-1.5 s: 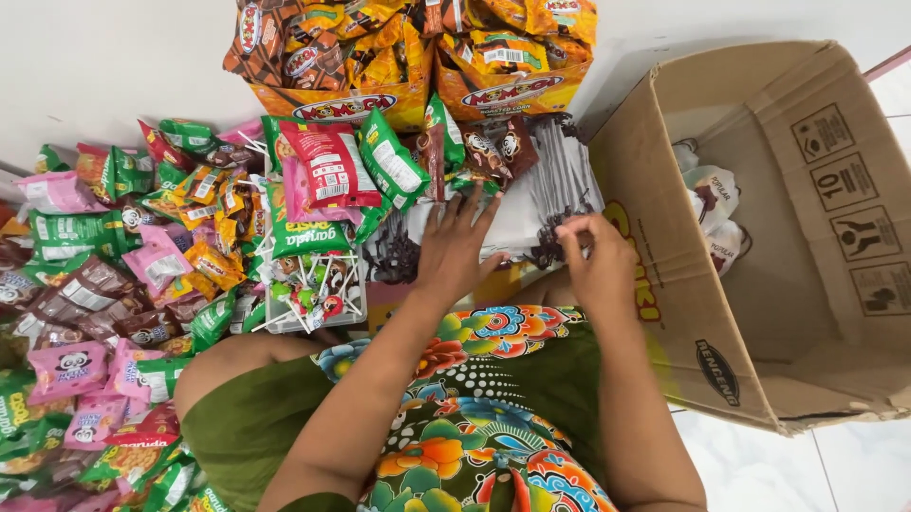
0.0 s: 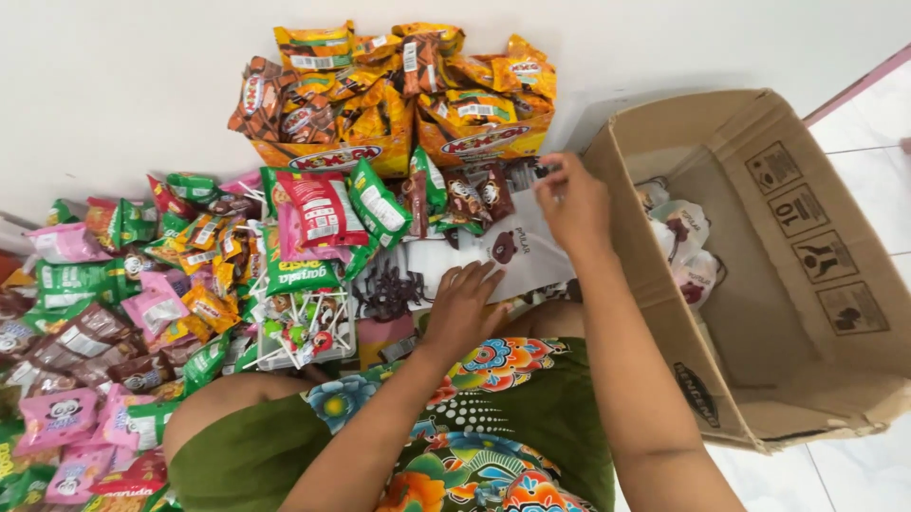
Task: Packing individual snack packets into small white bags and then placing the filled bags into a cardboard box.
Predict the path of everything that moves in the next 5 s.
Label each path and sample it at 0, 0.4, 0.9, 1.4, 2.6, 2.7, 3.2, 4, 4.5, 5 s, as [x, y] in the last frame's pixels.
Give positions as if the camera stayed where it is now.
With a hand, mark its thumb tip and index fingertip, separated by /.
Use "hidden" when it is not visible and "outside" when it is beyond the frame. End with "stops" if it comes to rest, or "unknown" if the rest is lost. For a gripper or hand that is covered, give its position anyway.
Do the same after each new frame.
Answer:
translucent white drawstring bag with bear print: [512, 256] [514, 253] [542, 235] [542, 238] [558, 242] [558, 239] [535, 233] [541, 270] [555, 281] [562, 255]
brown Hello Panda packet: [494, 192] [502, 188] [638, 200] [625, 212] hidden hidden hidden hidden hidden hidden
green Garuda Rosta packet: [377, 202] [377, 202] [377, 202] [377, 202] [377, 202] [377, 202] [377, 202] [547, 234] [595, 240] [678, 245]
left hand: [507, 307]/[506, 274] [520, 309]/[515, 277] [586, 234]/[555, 241] [551, 241]/[543, 240] [566, 229]/[580, 232] [576, 229]/[589, 231] [494, 237]/[487, 221] [516, 249]/[518, 231] [548, 263]/[558, 197] [530, 235]/[541, 224]
right hand: [539, 193]/[538, 168] [518, 196]/[520, 165] [669, 232]/[685, 205] [655, 243]/[665, 219] [606, 269]/[596, 255] [603, 277]/[590, 267] [550, 256]/[574, 254] [594, 257]/[586, 216] [614, 249]/[627, 238] [704, 267]/[724, 258]

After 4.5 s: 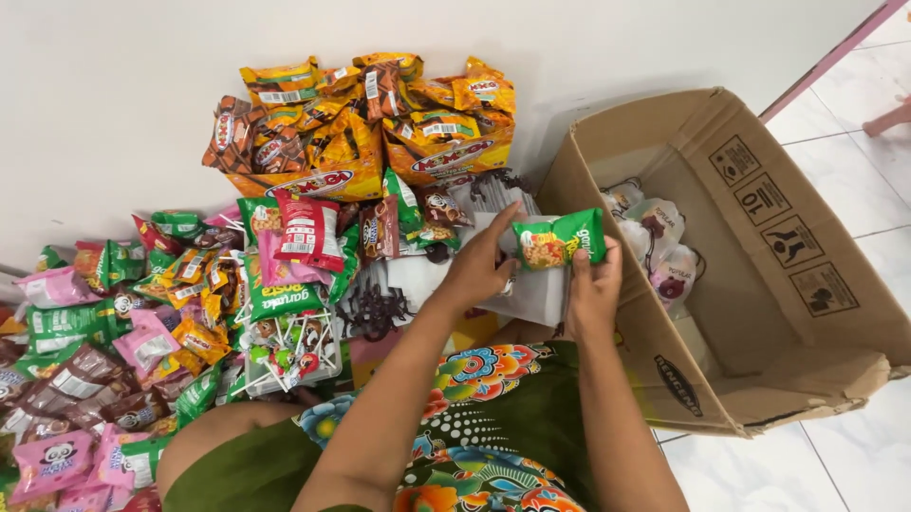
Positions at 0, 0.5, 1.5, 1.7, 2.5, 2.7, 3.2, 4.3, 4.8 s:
translucent white drawstring bag with bear print: [524, 282] [528, 256] [510, 259] [507, 255] [514, 244] [516, 248] [522, 256] [497, 266] [495, 261]
brown Hello Panda packet: hidden hidden hidden hidden [483, 255] [482, 261] [490, 272] [474, 283] [485, 279]
green Garuda Rosta packet: [559, 239] [634, 237] [568, 255] [557, 258] [553, 242] [556, 241] [540, 244] [489, 250] [484, 242]
left hand: [517, 265]/[518, 201] [496, 240]/[505, 228] [505, 239]/[514, 215] [512, 245]/[525, 228] [475, 244]/[468, 234] [471, 251]/[467, 243] [481, 257]/[478, 239] [483, 259]/[450, 203] [481, 250]/[433, 216]
right hand: [577, 246]/[589, 235] [658, 255]/[678, 246] [583, 272]/[602, 249] [543, 289]/[590, 248] [556, 277]/[589, 247] [567, 271]/[588, 254] [543, 284]/[567, 261] [518, 292]/[516, 289] [528, 287]/[525, 264]

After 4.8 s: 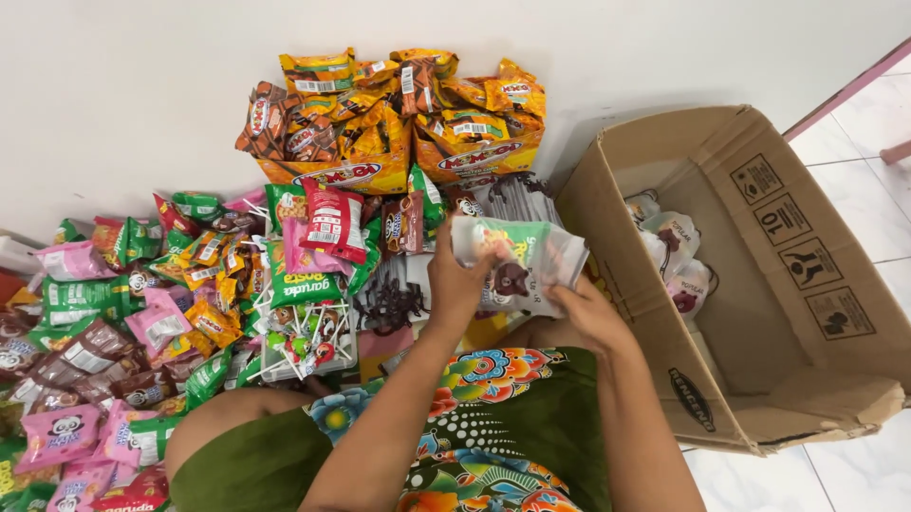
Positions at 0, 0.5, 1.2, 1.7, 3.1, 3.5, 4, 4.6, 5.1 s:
translucent white drawstring bag with bear print: [518, 265] [509, 246] stops
brown Hello Panda packet: [505, 282] [494, 258] hidden hidden [484, 260] stops
green Garuda Rosta packet: [507, 245] [491, 229] [496, 226] [492, 222] [494, 228] stops
orange Momogi packet: [514, 94] [514, 94] [511, 88] [597, 157] [543, 251] stops
red lollipop: hidden hidden hidden hidden hidden hidden [314, 317] [591, 223] hidden
left hand: [506, 252]/[459, 215] [507, 281]/[489, 235] [517, 286]/[485, 226] [502, 285]/[479, 229] [322, 341]/[317, 322] [281, 345]/[290, 315] [284, 341]/[296, 309] [409, 329]/[421, 311] [493, 326]/[507, 292]
right hand: [547, 292]/[544, 270] [536, 263]/[524, 250] [521, 118]/[514, 70] [576, 173]/[597, 140] [363, 335]/[354, 322] [314, 329]/[311, 334] [320, 321]/[316, 320] [615, 201]/[621, 190] [579, 212]/[566, 188]

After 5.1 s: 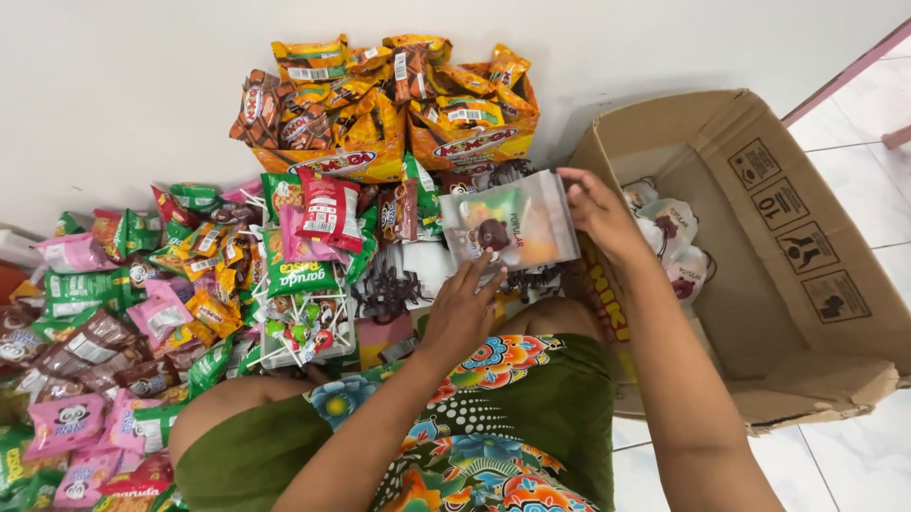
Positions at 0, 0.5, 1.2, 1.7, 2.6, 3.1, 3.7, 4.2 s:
translucent white drawstring bag with bear print: [510, 225] [507, 222] [503, 207] [478, 209] [454, 207] [580, 222] [693, 220] [650, 225]
green Garuda Rosta packet: [491, 212] [491, 209] [469, 207] [452, 206] [435, 219] [552, 228] [678, 198] hidden
orange Momogi packet: [538, 235] [538, 229] [520, 197] [506, 205] [476, 195] [615, 201] hidden hidden
left hand: [490, 308]/[503, 274] [489, 290]/[500, 258] [516, 164]/[514, 151] [414, 136]/[424, 149] [430, 197]/[411, 183] [555, 257]/[535, 204] [674, 225]/[689, 200] [641, 213]/[664, 191]
right hand: [575, 194]/[562, 169] [557, 235]/[575, 214] [545, 208]/[552, 196] [560, 199]/[561, 203] [444, 253]/[482, 173] [578, 259]/[629, 192] [688, 231]/[726, 211] [656, 239]/[682, 206]

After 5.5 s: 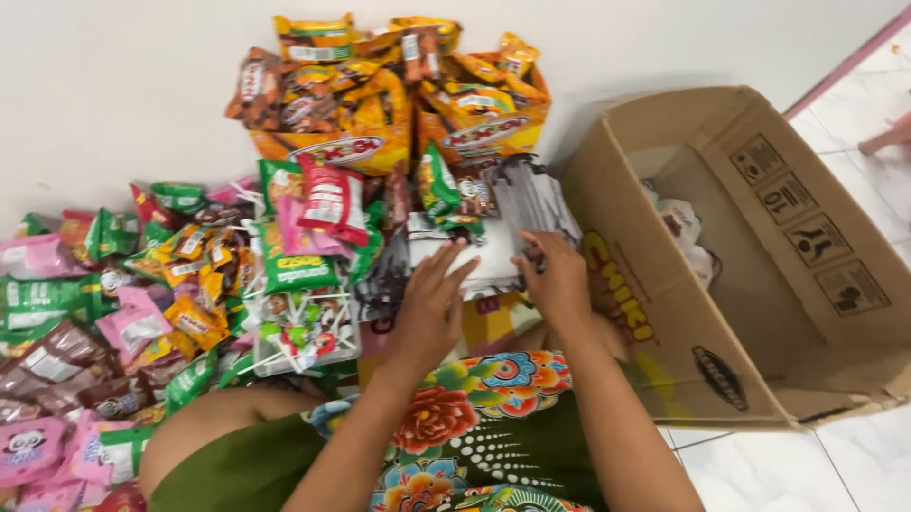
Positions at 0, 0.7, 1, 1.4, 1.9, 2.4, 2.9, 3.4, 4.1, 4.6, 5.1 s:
translucent white drawstring bag with bear print: [487, 256] [475, 250] [505, 228] [536, 272] [454, 293] [439, 293] [464, 301] [472, 309] [453, 232] [455, 255] [448, 264]
green Garuda Rosta packet: [437, 183] [437, 183] [437, 183] [437, 183] [437, 183] [465, 160] [514, 267] [472, 307] [476, 240] [465, 265] [463, 272]
brown Hello Panda packet: [473, 192] [473, 192] [473, 192] [473, 192] [473, 192] [473, 192] [473, 192] [473, 192] [468, 186] [464, 181] [543, 226]
left hand: [463, 293]/[484, 260] [444, 322]/[459, 290] [451, 321]/[462, 289] [492, 292]/[472, 236] [433, 283]/[429, 283] [418, 282]/[415, 283] [448, 295]/[455, 288] [449, 291]/[453, 285] [481, 298]/[467, 250] [465, 309]/[459, 261] [451, 310]/[445, 267]
right hand: [515, 260]/[520, 236] [519, 221]/[528, 220] [564, 206]/[575, 205] [606, 244]/[603, 241] [476, 210]/[483, 194] [485, 182]/[498, 170] [541, 259]/[541, 235] [493, 293]/[496, 284] [512, 240]/[514, 219] [493, 193]/[478, 177] [578, 244]/[575, 220]

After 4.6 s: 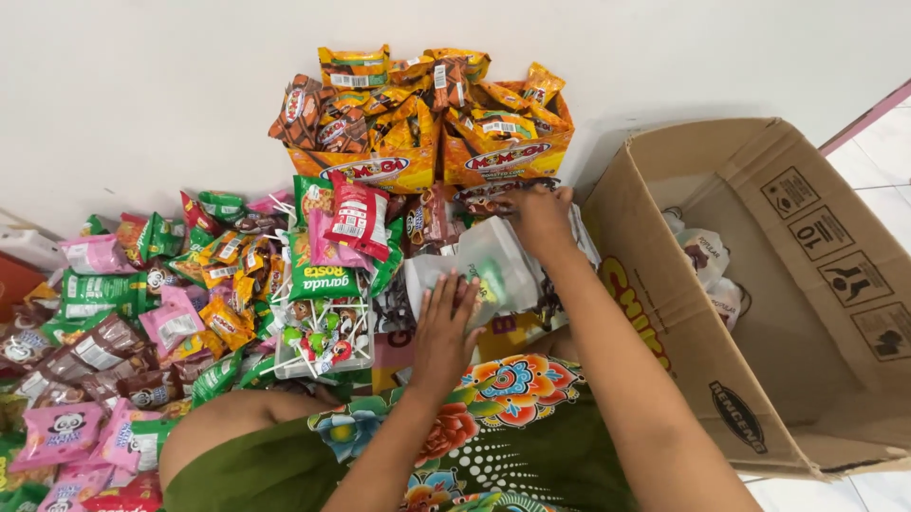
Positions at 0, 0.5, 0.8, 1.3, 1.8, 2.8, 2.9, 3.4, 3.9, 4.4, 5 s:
translucent white drawstring bag with bear print: [474, 274] [467, 283] [470, 290] [487, 287] [498, 286] [499, 287] [501, 287] [514, 268] [511, 269] [508, 280] [509, 284]
green Garuda Rosta packet: [484, 284] [482, 292] [484, 299] [501, 297] [494, 290] [494, 294] [497, 294] [486, 285] [482, 287] [481, 299] [496, 305]
brown Hello Panda packet: [488, 203] [561, 251] [560, 272] [574, 293] [566, 291] [560, 296] [549, 295] [546, 259] [542, 264] [533, 269] [511, 278]
left hand: [482, 328]/[478, 280] [468, 328]/[464, 285] [467, 329]/[465, 289] [476, 326]/[487, 292] [471, 315]/[495, 281] [483, 316]/[507, 279] [486, 319]/[511, 281] [499, 314]/[481, 262] [458, 278]/[458, 243] [481, 294]/[450, 246] [513, 321]/[456, 249]
right hand: [515, 216]/[501, 200] [595, 271]/[594, 247] [585, 288]/[592, 264] [587, 286]/[591, 260] [581, 282]/[578, 260] [573, 281]/[572, 274] [566, 281]/[561, 272] [552, 291]/[579, 248] [560, 301]/[568, 279] [549, 314]/[551, 286] [525, 318]/[546, 286]

